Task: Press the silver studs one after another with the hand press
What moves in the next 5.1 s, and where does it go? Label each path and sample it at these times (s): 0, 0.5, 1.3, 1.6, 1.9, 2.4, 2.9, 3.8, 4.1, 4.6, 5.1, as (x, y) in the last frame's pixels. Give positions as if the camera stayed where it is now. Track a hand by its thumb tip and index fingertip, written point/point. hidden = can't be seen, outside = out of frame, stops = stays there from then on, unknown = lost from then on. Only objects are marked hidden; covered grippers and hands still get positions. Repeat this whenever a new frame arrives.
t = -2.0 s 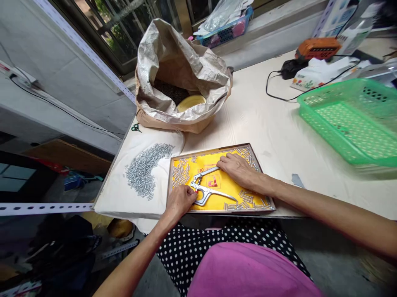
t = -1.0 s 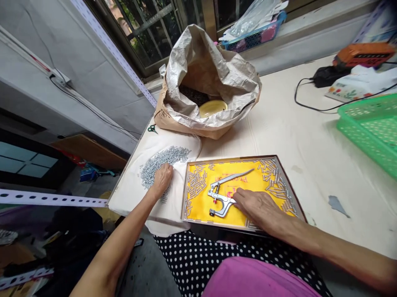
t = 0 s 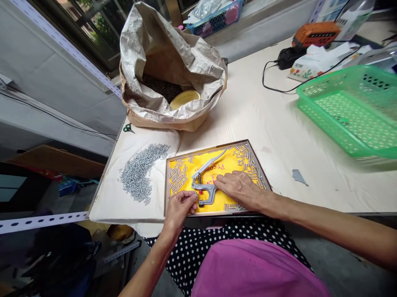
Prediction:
silver hand press pliers: (208, 186) (208, 186) (209, 184) (209, 185) (209, 185) (212, 185) (216, 180) (204, 185) stops
left hand: (201, 193)/(196, 196) (205, 194)/(200, 198) (206, 195)/(198, 202) (206, 197)/(200, 202) (206, 196)/(200, 203) (215, 192)/(211, 176) (217, 183)/(217, 172) (232, 197)/(233, 196) (203, 190)/(201, 191) (187, 186)/(187, 191) (148, 175)/(149, 179)
right hand: (222, 186)/(218, 189) (222, 187)/(217, 189) (223, 186)/(219, 189) (220, 191)/(212, 166) (222, 188)/(211, 164) (221, 187)/(208, 166) (221, 174)/(219, 172) (220, 162)/(222, 164) (220, 161)/(221, 164) (219, 162)/(222, 168) (219, 162)/(222, 168)

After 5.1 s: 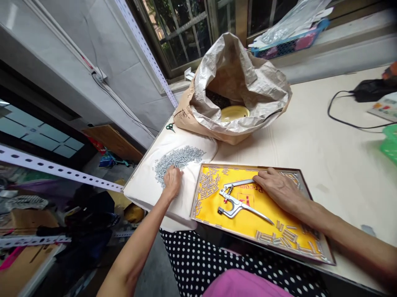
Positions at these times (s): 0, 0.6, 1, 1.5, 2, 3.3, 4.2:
silver hand press pliers: (236, 200) (238, 198) (239, 195) (241, 197) (240, 196) (249, 198) (235, 192)
small silver stud: hidden (206, 183) (226, 198) (231, 202) (229, 203) hidden hidden
left hand: (182, 171)/(181, 175) (208, 182)/(204, 183) (231, 198)/(223, 196) (237, 203)/(227, 204) (233, 206)/(228, 206) (251, 202)/(252, 188) (252, 209)/(254, 206)
right hand: (259, 181)/(260, 189) (250, 211)/(251, 209) (258, 204)/(253, 207) (259, 203)/(254, 206) (255, 201)/(253, 203) (257, 201)/(258, 191) (259, 183)/(259, 185)

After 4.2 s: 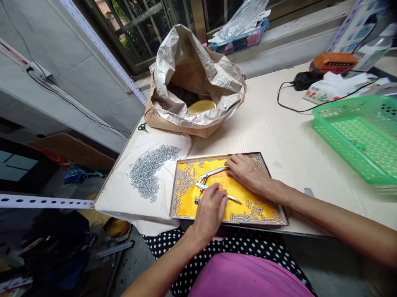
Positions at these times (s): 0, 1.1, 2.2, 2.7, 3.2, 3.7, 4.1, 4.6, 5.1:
silver hand press pliers: (208, 183) (212, 189) (212, 189) (212, 190) (212, 190) (212, 190) (220, 192) (223, 191) (207, 193)
small silver stud: hidden hidden (198, 192) (202, 198) (202, 201) (202, 201) hidden hidden hidden
left hand: (223, 196)/(225, 193) (158, 169)/(160, 171) (201, 194)/(200, 194) (205, 197)/(201, 200) (209, 201)/(201, 204) (206, 201)/(198, 207) (220, 195)/(221, 180) (220, 193)/(220, 188) (242, 212)/(239, 200)
right hand: (228, 171)/(228, 172) (225, 194)/(230, 197) (229, 194)/(228, 197) (231, 196)/(225, 198) (225, 201)/(219, 179) (225, 196)/(214, 172) (223, 195)/(215, 175) (227, 190)/(227, 190) (224, 168)/(224, 171)

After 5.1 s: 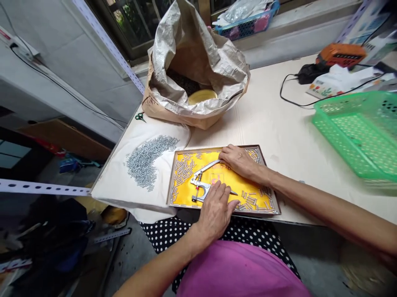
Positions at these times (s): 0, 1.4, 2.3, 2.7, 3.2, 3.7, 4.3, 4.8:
silver hand press pliers: (205, 184) (211, 182) (212, 182) (213, 185) (212, 185) (213, 185) (217, 185) (223, 182)
small silver stud: hidden hidden (180, 175) (202, 190) (204, 194) (204, 196) hidden hidden
left hand: (239, 202)/(236, 190) (154, 170)/(157, 172) (178, 175)/(178, 175) (203, 189)/(201, 191) (205, 191)/(202, 198) (205, 192)/(202, 199) (218, 191)/(218, 173) (221, 186)/(219, 181)
right hand: (223, 160)/(223, 163) (225, 184)/(230, 188) (223, 182)/(221, 187) (225, 188)/(221, 190) (224, 190)/(219, 191) (223, 190)/(216, 164) (222, 188)/(215, 167) (228, 181)/(227, 182)

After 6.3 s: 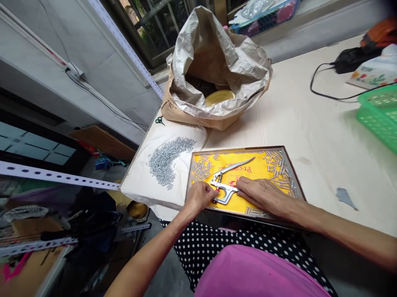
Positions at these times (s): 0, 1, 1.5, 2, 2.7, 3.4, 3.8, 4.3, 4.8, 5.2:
silver hand press pliers: (227, 186) (229, 184) (228, 184) (227, 184) (229, 184) (235, 186) (238, 185) (226, 180) (225, 186) (223, 180)
small silver stud: hidden (200, 174) (217, 190) (217, 191) (218, 194) hidden hidden hidden hidden hidden
left hand: (215, 190)/(211, 198) (198, 174)/(199, 174) (218, 190)/(214, 192) (218, 190)/(212, 196) (223, 193)/(214, 199) (238, 191)/(240, 174) (237, 188)/(239, 182) (239, 194)/(239, 194) (216, 193)/(212, 200) (211, 186)/(209, 191)
right hand: (240, 191)/(241, 193) (240, 189)/(241, 191) (242, 191)/(237, 191) (243, 190)/(238, 191) (243, 196)/(233, 167) (243, 191)/(238, 172) (241, 187)/(242, 181) (244, 164)/(243, 166) (237, 192)/(238, 192) (237, 187)/(241, 192)

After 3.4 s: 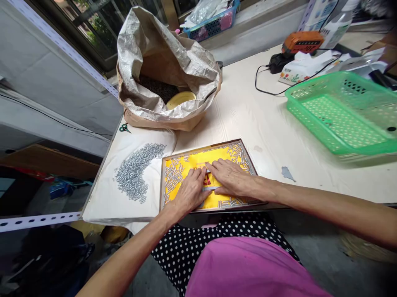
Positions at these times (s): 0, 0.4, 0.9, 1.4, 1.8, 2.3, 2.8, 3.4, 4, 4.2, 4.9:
silver hand press pliers: (207, 186) (209, 184) (197, 181) (198, 187) (193, 182) (202, 181) (202, 183) (203, 183) (201, 184) stops
small silver stud: hidden hidden hidden hidden hidden hidden hidden (152, 160) (191, 192) (191, 192) (192, 195)
left hand: (210, 190)/(209, 173) (208, 187)/(209, 181) (209, 193)/(210, 192) (190, 196)/(187, 204) (184, 191)/(182, 197) (155, 162)/(158, 163) (157, 159)/(158, 162) (150, 164)/(154, 165) (192, 190)/(190, 194) (192, 190)/(190, 195) (194, 194)/(190, 199)
right hand: (214, 189)/(207, 171) (212, 184)/(212, 179) (212, 162)/(211, 164) (209, 191)/(211, 191) (207, 187)/(211, 191) (212, 186)/(218, 188) (213, 186)/(216, 186) (213, 186)/(214, 186) (216, 186)/(212, 189) (216, 185)/(211, 188) (213, 189)/(211, 186)

